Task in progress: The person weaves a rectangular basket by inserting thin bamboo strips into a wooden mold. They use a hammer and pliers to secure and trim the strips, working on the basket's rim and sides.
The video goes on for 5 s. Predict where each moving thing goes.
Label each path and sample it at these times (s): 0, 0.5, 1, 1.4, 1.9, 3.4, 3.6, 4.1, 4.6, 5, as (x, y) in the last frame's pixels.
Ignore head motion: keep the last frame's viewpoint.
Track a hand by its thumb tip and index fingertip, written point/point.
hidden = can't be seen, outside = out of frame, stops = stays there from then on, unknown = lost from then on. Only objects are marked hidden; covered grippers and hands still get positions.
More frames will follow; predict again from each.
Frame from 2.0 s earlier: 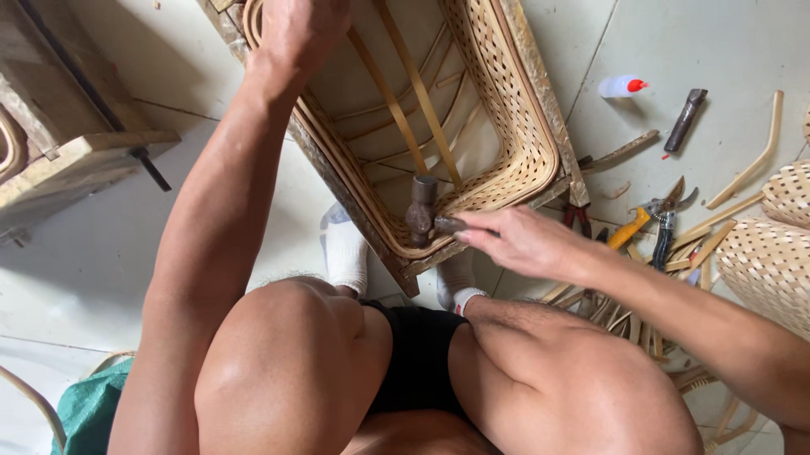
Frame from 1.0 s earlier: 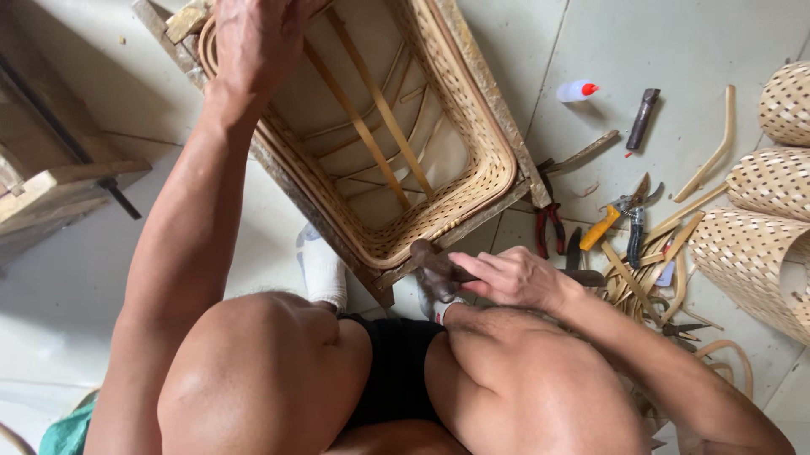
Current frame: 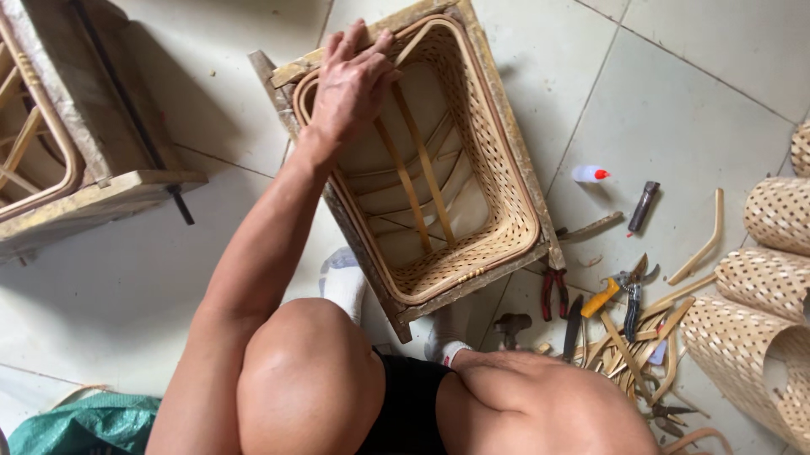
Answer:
yellow-handled pruning shears: (623, 288) (623, 288) (623, 288) (623, 288) (623, 288) (623, 288) (623, 288) (623, 288) (603, 291) (643, 204)
bamboo rim strip loop: (405, 57) (402, 58) (408, 61) (411, 63) (405, 60) (403, 42) (411, 36) (401, 41) (403, 53) (402, 50)
left hand: (394, 72)/(383, 69) (384, 78)/(385, 76) (373, 98)/(389, 80) (378, 94)/(388, 85) (384, 86)/(383, 81) (397, 70)/(392, 60) (395, 71)/(389, 64) (368, 73)/(368, 68) (383, 73)/(386, 62) (381, 59)/(383, 53)
right hand: (567, 331)/(563, 333) (594, 307)/(590, 303) (319, 114)/(348, 84) (312, 107)/(352, 65) (344, 174)/(339, 171) (397, 36)/(401, 64) (400, 43)/(404, 76) (674, 247)/(677, 240) (588, 292)/(611, 304) (600, 233)/(592, 208)

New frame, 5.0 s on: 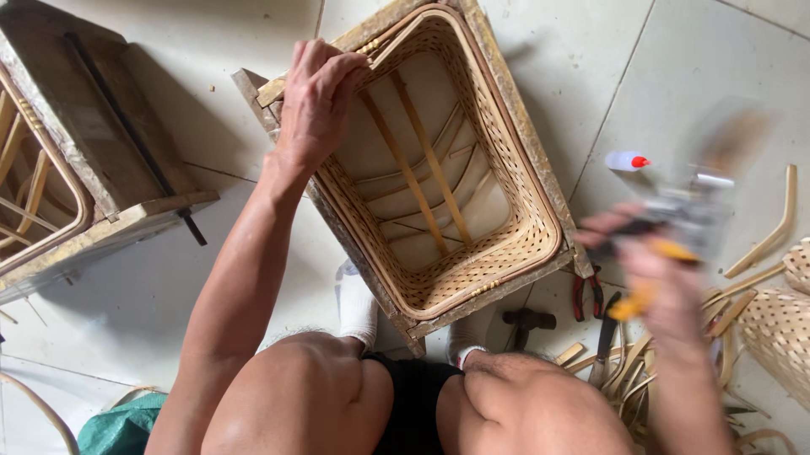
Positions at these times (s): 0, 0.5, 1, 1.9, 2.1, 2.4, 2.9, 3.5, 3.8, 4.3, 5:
yellow-handled pruning shears: (683, 221) (397, 125) (393, 119) (680, 326) (654, 324) (648, 304) stops
bamboo rim strip loop: (383, 54) (376, 47) (373, 49) (369, 56) (359, 56) (356, 60) (368, 46) (378, 44) (382, 51) (384, 54) (388, 54)
left hand: (361, 68)/(362, 60) (351, 71)/(351, 55) (352, 74)/(349, 54) (357, 88)/(358, 69) (359, 83)/(353, 73) (361, 88)/(355, 78) (359, 82)/(341, 72) (364, 85)/(354, 58) (368, 87)/(361, 68) (367, 88)/(363, 69) (370, 89)/(365, 75)
right hand: (630, 252)/(622, 220) (389, 161)/(397, 154) (392, 153)/(396, 120) (658, 328)/(704, 336) (629, 323)/(689, 329) (656, 298)/(700, 291) (359, 57)/(364, 71) (371, 57)/(377, 62) (376, 61)/(381, 63) (380, 64)/(387, 65) (385, 69)/(391, 69)

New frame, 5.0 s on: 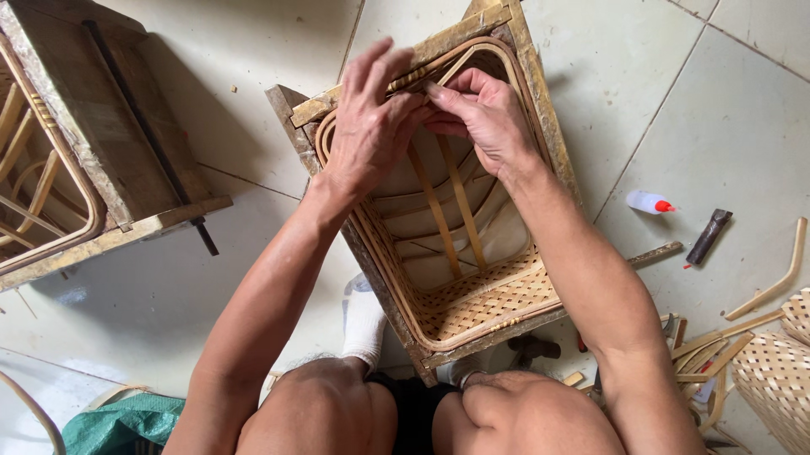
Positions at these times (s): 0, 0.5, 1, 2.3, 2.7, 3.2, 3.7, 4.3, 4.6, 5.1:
bamboo rim strip loop: (445, 77) (439, 81) (439, 81) (438, 74) (436, 74) (436, 81) (426, 85) (437, 83) stops
left hand: (422, 111)/(420, 97) (423, 106)/(415, 100) (424, 102)/(416, 96) (423, 103)/(418, 93) (422, 103)/(414, 96) (422, 107)/(416, 98) (403, 115)/(409, 109) (403, 123)/(416, 111) (404, 119)/(420, 106) (417, 114)/(415, 105)
right hand: (438, 90)/(443, 90) (475, 46)/(460, 48) (462, 59)/(460, 64) (461, 48)/(460, 58) (460, 50)/(458, 59) (446, 142)/(446, 139) (347, 206)/(341, 180) (326, 171)/(332, 134) (344, 175)/(353, 136) (364, 236)/(351, 222)

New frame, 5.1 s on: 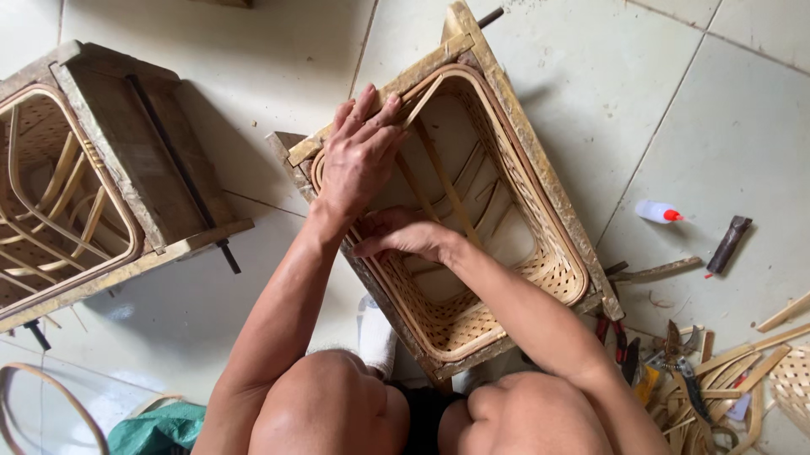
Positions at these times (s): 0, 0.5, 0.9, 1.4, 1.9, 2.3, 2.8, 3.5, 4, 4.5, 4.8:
left hand: (402, 133)/(400, 126) (401, 130)/(395, 125) (398, 125)/(395, 121) (395, 127)/(389, 122) (407, 137)/(402, 121) (411, 128)/(410, 113) (406, 132)/(405, 117) (406, 132)/(402, 114) (403, 133)/(402, 100) stops
right hand: (360, 252)/(351, 238) (364, 253)/(357, 244) (366, 247)/(359, 244) (456, 180)/(442, 169) (542, 173)/(501, 158) (536, 176)/(499, 162) (380, 241)/(380, 234) (360, 244)/(351, 235) stops

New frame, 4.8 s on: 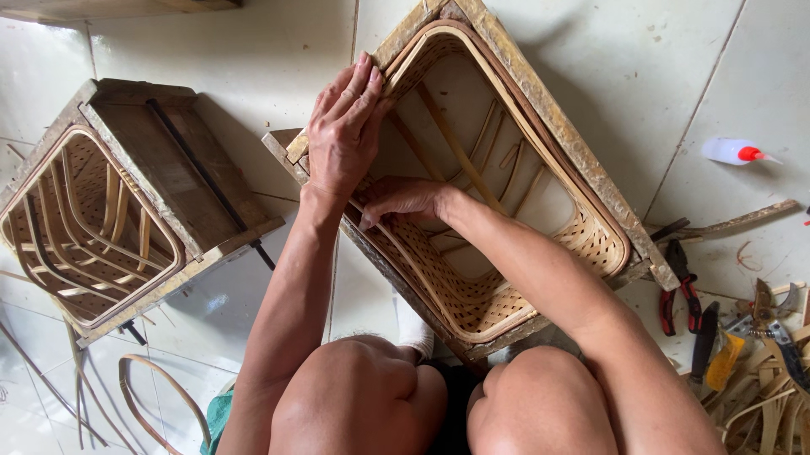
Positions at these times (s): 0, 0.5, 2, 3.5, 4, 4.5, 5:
bamboo rim strip loop: (399, 71) (396, 67) (383, 34) hidden (497, 143) (368, 278) (372, 275)
bent bamboo strip: hidden hidden hidden outside (616, 259) (537, 180) (540, 173)
left hand: (385, 100)/(381, 70) (380, 93)/(380, 70) (342, 138)/(350, 123) unknown
right hand: (364, 224)/(354, 219) (363, 218)/(360, 219) outside outside (753, 157)/(710, 185) (442, 78)/(455, 97) (425, 100)/(422, 100)

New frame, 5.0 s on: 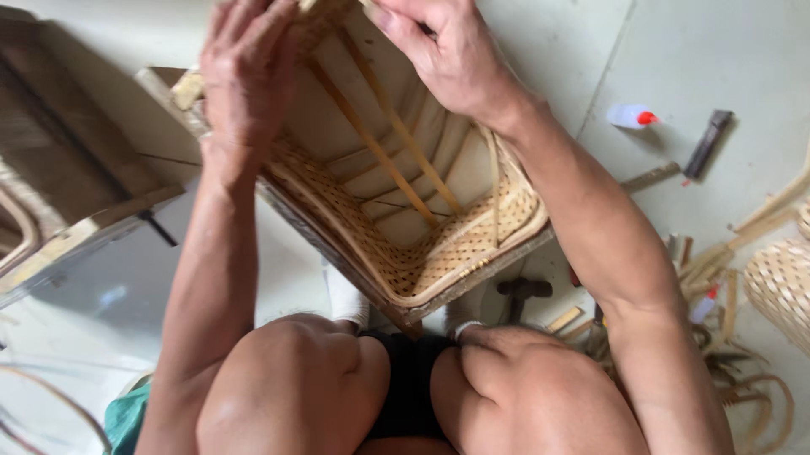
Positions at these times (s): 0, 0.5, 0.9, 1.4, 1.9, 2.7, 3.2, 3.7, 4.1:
hammer: (519, 300) (519, 300) (519, 300) (519, 300) (519, 300) (567, 337) outside (280, 22) (271, 17)
wooden mold with woven basket: (386, 139) (386, 139) (386, 139) (411, 137) (417, 155) (390, 158) (379, 164) (368, 161) (371, 157)
bamboo rim strip loop: (329, 227) (328, 7) (329, 1) (312, 11) (292, 62) (249, 77) stops
bent bamboo strip: (487, 133) (468, 116) (467, 118) (439, 72) stops
left hand: (293, 25)/(297, 3) (306, 36)/outside (294, 33)/outside (313, 53)/outside (279, 108)/(255, 113) (263, 92)/(226, 96) (254, 101)/(225, 100) (253, 105)/(223, 96) (257, 106)/(225, 96)
right hand: (392, 17)/(387, 21) (364, 57)/(350, 30) (365, 50)/(352, 32) (498, 246)/(511, 255) (554, 235)/(549, 245) (485, 442)/(476, 413) (328, 57)/(306, 12) (256, 57)/(226, 4) (260, 52)/(243, 11)

